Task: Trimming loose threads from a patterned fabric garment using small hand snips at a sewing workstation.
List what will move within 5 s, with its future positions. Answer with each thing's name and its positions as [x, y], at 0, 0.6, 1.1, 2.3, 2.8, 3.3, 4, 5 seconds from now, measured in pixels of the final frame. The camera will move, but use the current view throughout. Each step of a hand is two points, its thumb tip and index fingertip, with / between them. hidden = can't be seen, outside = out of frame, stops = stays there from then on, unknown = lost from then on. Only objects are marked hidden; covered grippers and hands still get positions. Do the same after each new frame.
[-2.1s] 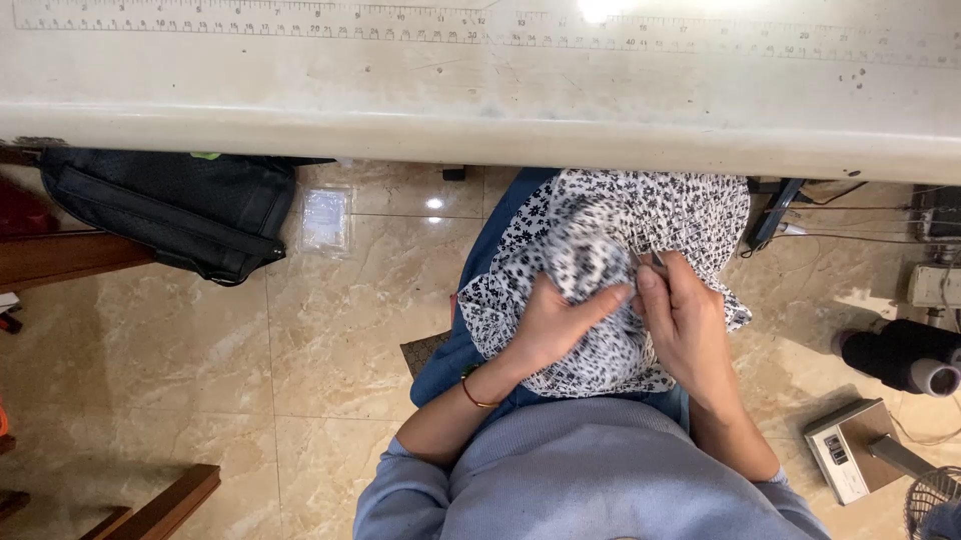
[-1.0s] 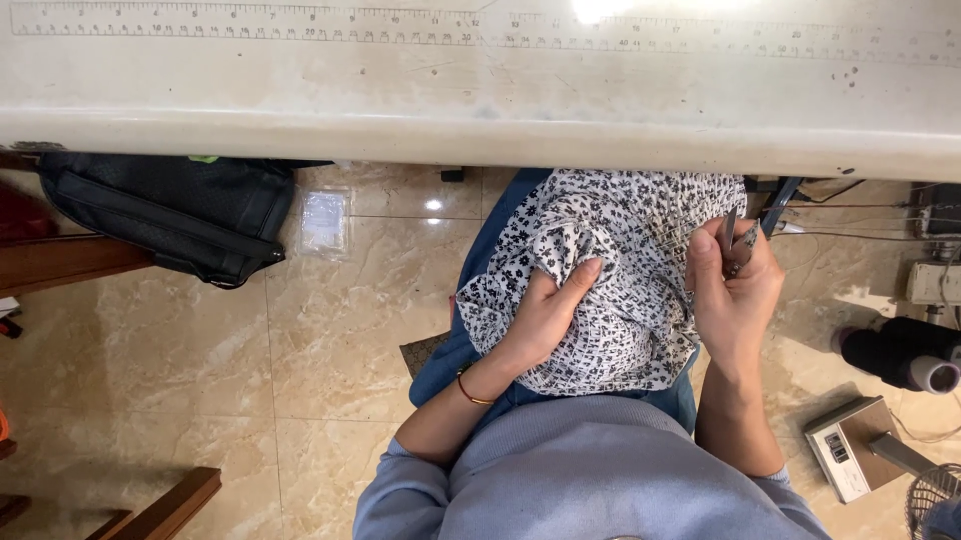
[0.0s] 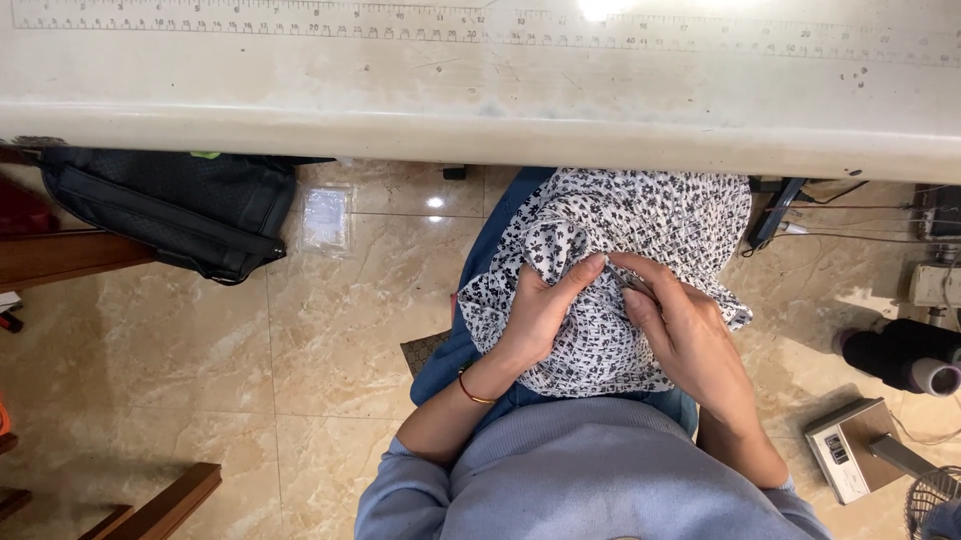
small metal thread snips: [637, 282] [638, 281] [633, 280] [638, 269] [677, 288] [741, 245] [639, 283] [643, 284]
left hand: [592, 274]/[593, 256] [587, 280]/[584, 259] [591, 280]/[584, 253] [618, 277]/[615, 268] [580, 290]/[577, 275] [588, 273]/[576, 297] [590, 278]/[585, 254] [601, 289]/[588, 263]
right hand: [630, 295]/[613, 254] [635, 292]/[616, 257] [629, 290]/[612, 259] [629, 274]/[621, 289] [631, 261]/[636, 264] [718, 221]/[707, 233] [628, 295]/[614, 254] [632, 290]/[620, 259]

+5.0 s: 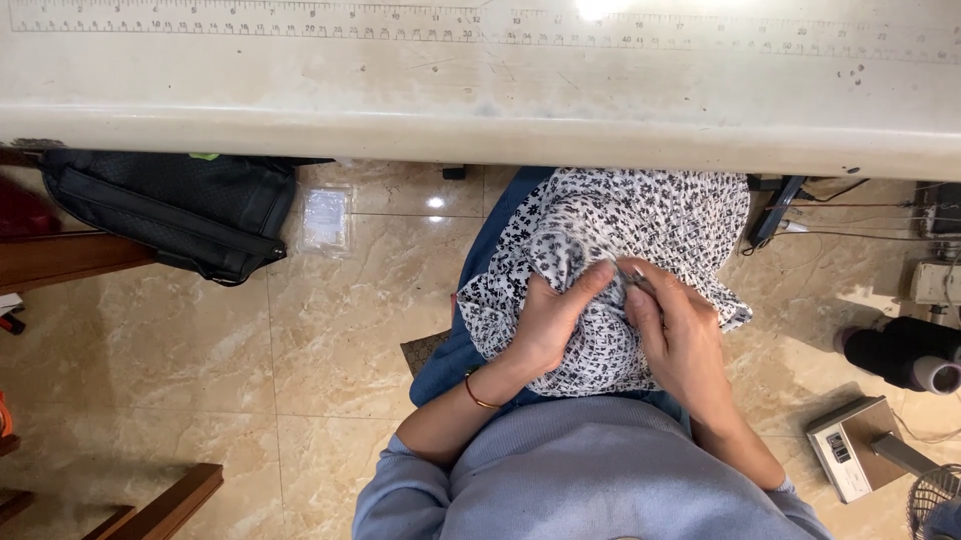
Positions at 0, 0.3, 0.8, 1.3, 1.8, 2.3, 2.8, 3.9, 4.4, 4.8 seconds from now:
small metal thread snips: [641, 282] [681, 259] [702, 262] [667, 260] [642, 284] [642, 280] [661, 271] [760, 238] [665, 262] [638, 272]
left hand: [600, 288]/[587, 262] [615, 278]/[591, 313] [604, 276]/[577, 304] [607, 268]/[576, 287] [604, 271]/[581, 278] [611, 271]/[586, 281] [598, 292]/[593, 294] [594, 267]/[529, 273] [607, 257]/[563, 265] [602, 266]/[561, 257]
right hand: [631, 288]/[618, 257] [672, 264]/[663, 238] [662, 249]/[661, 259] [664, 279]/[660, 238] [637, 300]/[618, 258] [639, 293]/[624, 257] [632, 268]/[627, 254] [733, 222]/[720, 219] [627, 247]/[621, 263] [638, 288]/[621, 244]

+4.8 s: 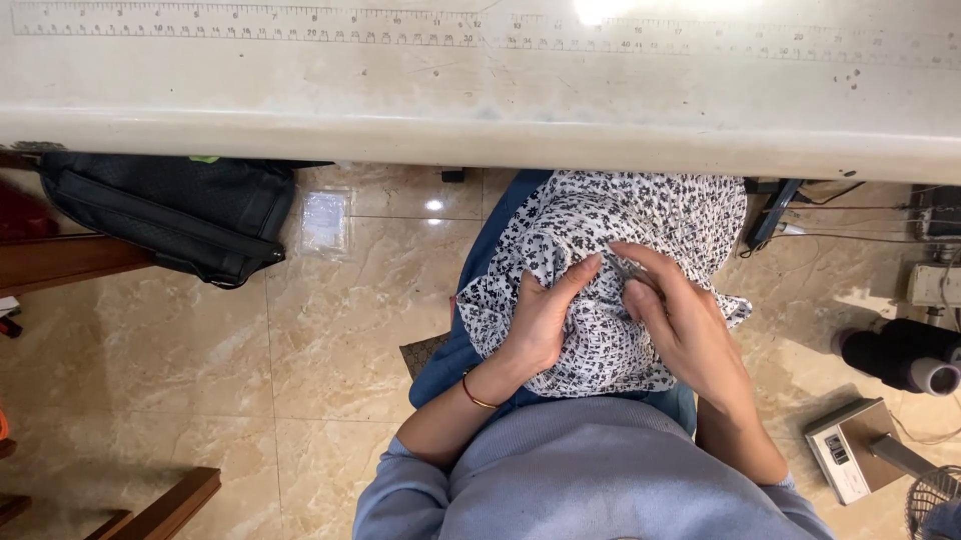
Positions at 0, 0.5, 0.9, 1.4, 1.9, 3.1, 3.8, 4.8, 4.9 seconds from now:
small metal thread snips: [637, 273] [643, 279] [641, 271] [632, 270] [646, 264] [665, 248] [681, 257] [646, 273] [645, 272]
left hand: [601, 267]/[560, 258] [594, 277]/[579, 254] [604, 280]/[590, 256] [610, 269]/[585, 256] [616, 283]/[598, 244] [609, 273]/[610, 288] [628, 279]/[615, 259] [606, 274]/[596, 241] [605, 274]/[596, 240]
right hand: [636, 288]/[619, 244] [638, 285]/[617, 245] [641, 278]/[622, 254] [629, 278]/[615, 252] [645, 272]/[627, 276] [625, 253]/[626, 263] [619, 251]/[632, 261] [647, 286]/[628, 242] [650, 285]/[630, 245]

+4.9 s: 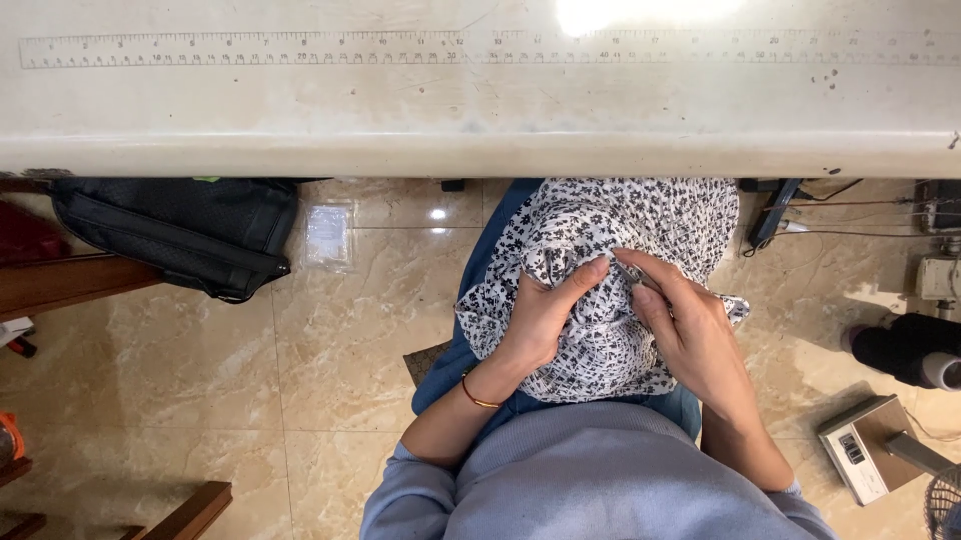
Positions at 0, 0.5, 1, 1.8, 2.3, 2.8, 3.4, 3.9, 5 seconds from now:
small metal thread snips: [634, 276] [654, 270] [683, 288] [695, 279] [717, 262] [675, 286] [707, 275] [775, 277] [679, 284]
left hand: [598, 279]/[589, 245] [625, 290]/[618, 249] [608, 301]/[604, 270] [626, 288]/[602, 247] [621, 287]/[611, 262] [628, 282]/[610, 251] [650, 290]/[625, 248] [650, 291]/[624, 246] [637, 287]/[618, 247]
right hand: [639, 289]/[618, 249] [658, 277]/[635, 268] [632, 267]/[635, 265] [646, 265]/[653, 270] [719, 271]/[715, 230] [676, 299]/[657, 261] [684, 273]/[681, 250] [744, 254]/[736, 265] [676, 296]/[656, 260]

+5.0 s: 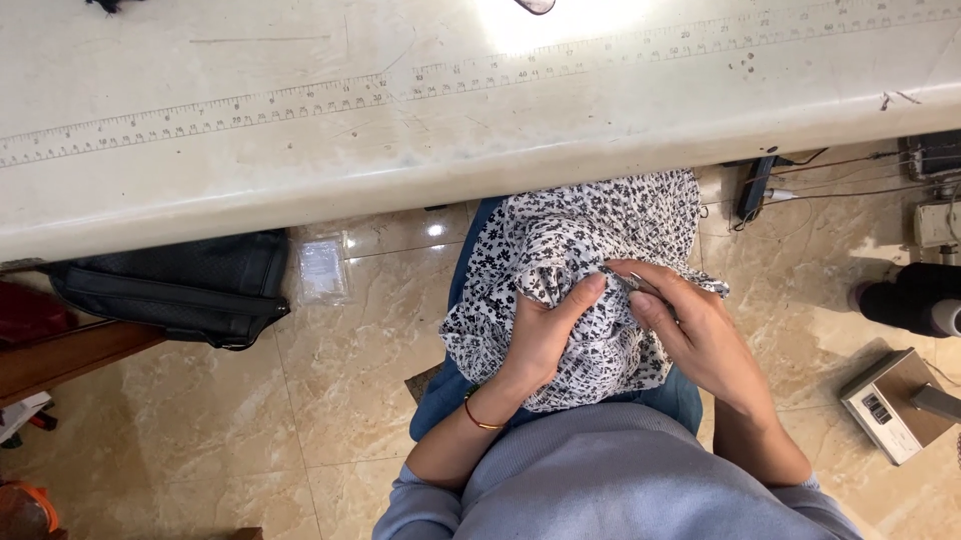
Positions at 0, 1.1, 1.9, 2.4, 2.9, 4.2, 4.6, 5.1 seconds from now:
small metal thread snips: [637, 283] [750, 229] [642, 279] [649, 269] [663, 285] [875, 269] [763, 277] [626, 286]
left hand: [603, 290]/[583, 251] [600, 290]/[565, 338] [601, 294]/[593, 267] [619, 305]/[607, 264] [605, 297]/[582, 290] [587, 281]/[550, 337] [587, 283]/[553, 335] [584, 291]/[575, 271]
right hand: [635, 296]/[611, 263] [716, 210]/[716, 223] [641, 290]/[619, 265] [652, 274]/[637, 281] [606, 287]/[627, 265] [949, 221]/[900, 266] [767, 223]/[785, 169] [630, 298]/[605, 262]

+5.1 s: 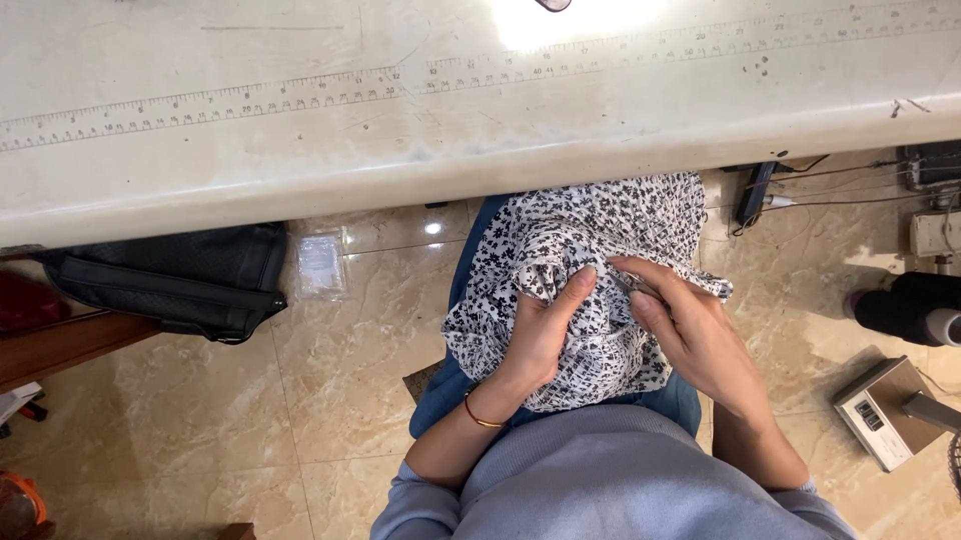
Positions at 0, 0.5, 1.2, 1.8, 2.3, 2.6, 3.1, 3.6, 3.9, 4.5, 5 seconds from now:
small metal thread snips: [635, 285] [635, 284] [637, 289] [682, 283] [670, 282] [728, 249] [657, 270] [631, 287] [632, 285] [670, 287] [716, 256]
left hand: [590, 290]/[581, 270] [598, 282]/[583, 258] [599, 284]/[580, 260] [597, 289]/[585, 261] [598, 294]/[588, 268] [598, 296]/[591, 271] [595, 298]/[590, 275] [597, 290]/[587, 264] [617, 298]/[604, 262] [606, 300]/[596, 269] [615, 300]/[607, 263]
right hand: [639, 297]/[614, 261] [638, 295]/[616, 266] [622, 293]/[602, 260] [690, 295]/[651, 257] [622, 263]/[624, 266] [698, 224]/[689, 239] [664, 286]/[647, 252] [634, 300]/[611, 267] [634, 293]/[614, 271] [623, 272]/[633, 274] [676, 238]/[673, 253]

